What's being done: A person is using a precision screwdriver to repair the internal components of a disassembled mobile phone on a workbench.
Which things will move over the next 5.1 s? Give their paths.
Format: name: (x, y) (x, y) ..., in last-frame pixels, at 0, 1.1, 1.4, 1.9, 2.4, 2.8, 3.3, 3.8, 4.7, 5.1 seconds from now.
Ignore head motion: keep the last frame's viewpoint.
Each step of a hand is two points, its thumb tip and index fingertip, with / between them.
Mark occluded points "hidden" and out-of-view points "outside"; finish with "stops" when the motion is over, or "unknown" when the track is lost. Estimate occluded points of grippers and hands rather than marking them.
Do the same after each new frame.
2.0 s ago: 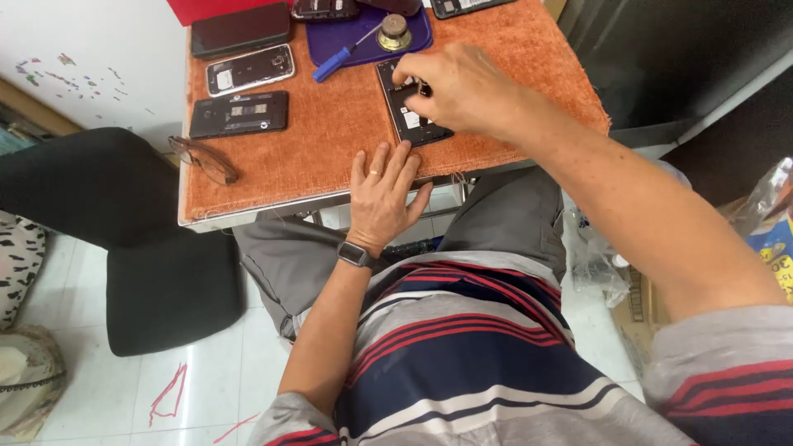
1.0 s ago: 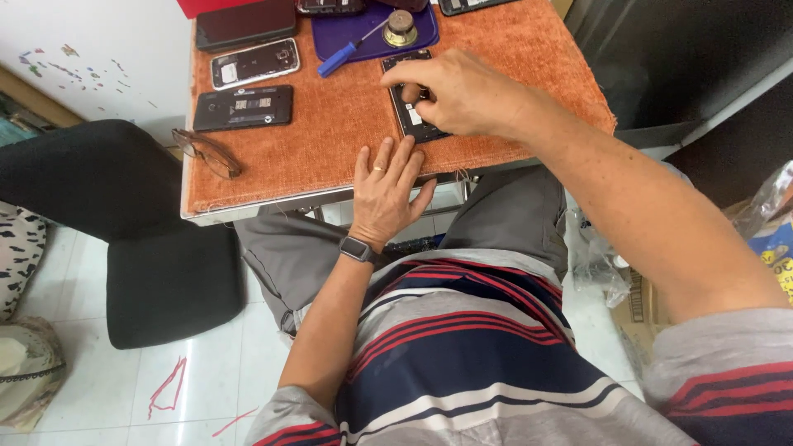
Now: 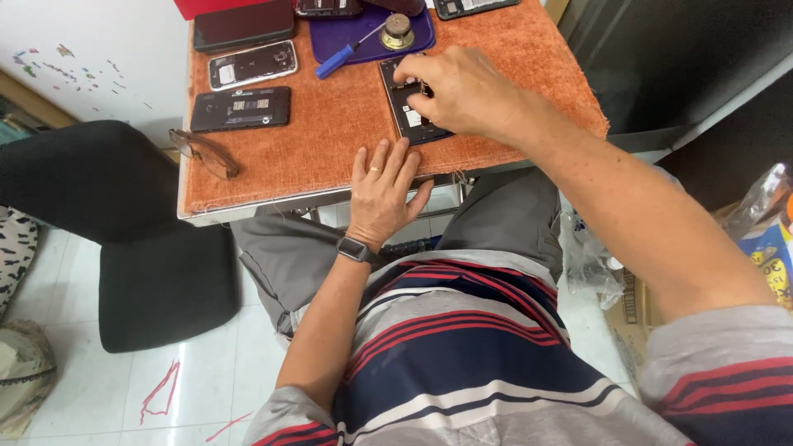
right hand: (415, 92)/(401, 77) (429, 100)/(395, 95) (416, 85)/(393, 77) (425, 95)/(387, 92) (418, 94)/(399, 70) (428, 97)/(390, 82) (414, 96)/(399, 77) (415, 97)/(386, 83) (422, 103)/(393, 89) (422, 93)/(396, 83)

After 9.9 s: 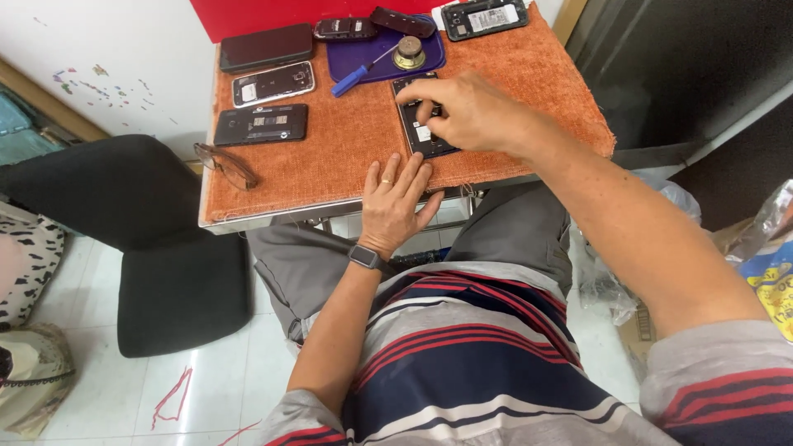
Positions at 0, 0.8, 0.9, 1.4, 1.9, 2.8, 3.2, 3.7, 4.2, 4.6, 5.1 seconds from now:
right hand: (434, 115)/(399, 103) (429, 115)/(406, 104) (420, 120)/(434, 126) (424, 112)/(422, 96) (441, 118)/(405, 99) (427, 113)/(415, 93) (427, 113)/(408, 90) (431, 115)/(422, 119) (440, 117)/(397, 102) (435, 120)/(396, 89) (432, 120)/(411, 96)

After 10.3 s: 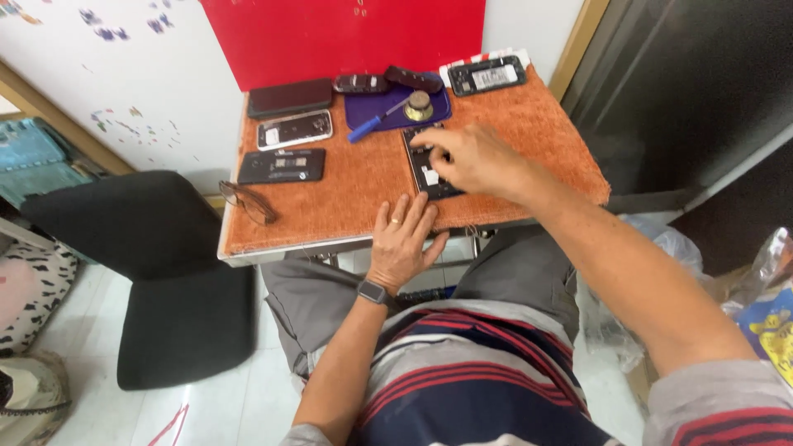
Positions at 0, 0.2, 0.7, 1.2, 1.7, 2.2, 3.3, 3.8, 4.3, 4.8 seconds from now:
right hand: (437, 163)/(411, 144) (434, 167)/(416, 157) (436, 167)/(409, 154) (440, 164)/(408, 149) (437, 155)/(421, 150) (442, 166)/(434, 169) (448, 165)/(415, 144) (435, 161)/(430, 150) (449, 163)/(416, 149) (445, 167)/(413, 157)

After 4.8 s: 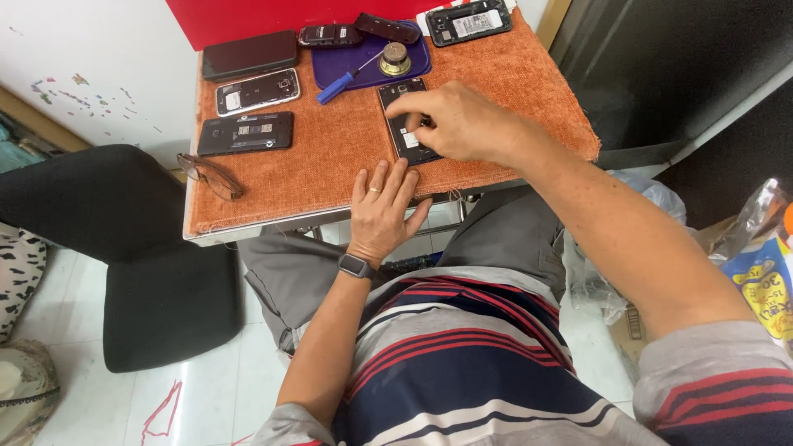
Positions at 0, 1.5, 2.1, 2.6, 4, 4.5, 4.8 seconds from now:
right hand: (423, 126)/(386, 117) (416, 132)/(380, 116) (415, 119)/(398, 114) (418, 124)/(422, 135) (418, 119)/(389, 102) (424, 127)/(389, 107) (424, 124)/(387, 98)

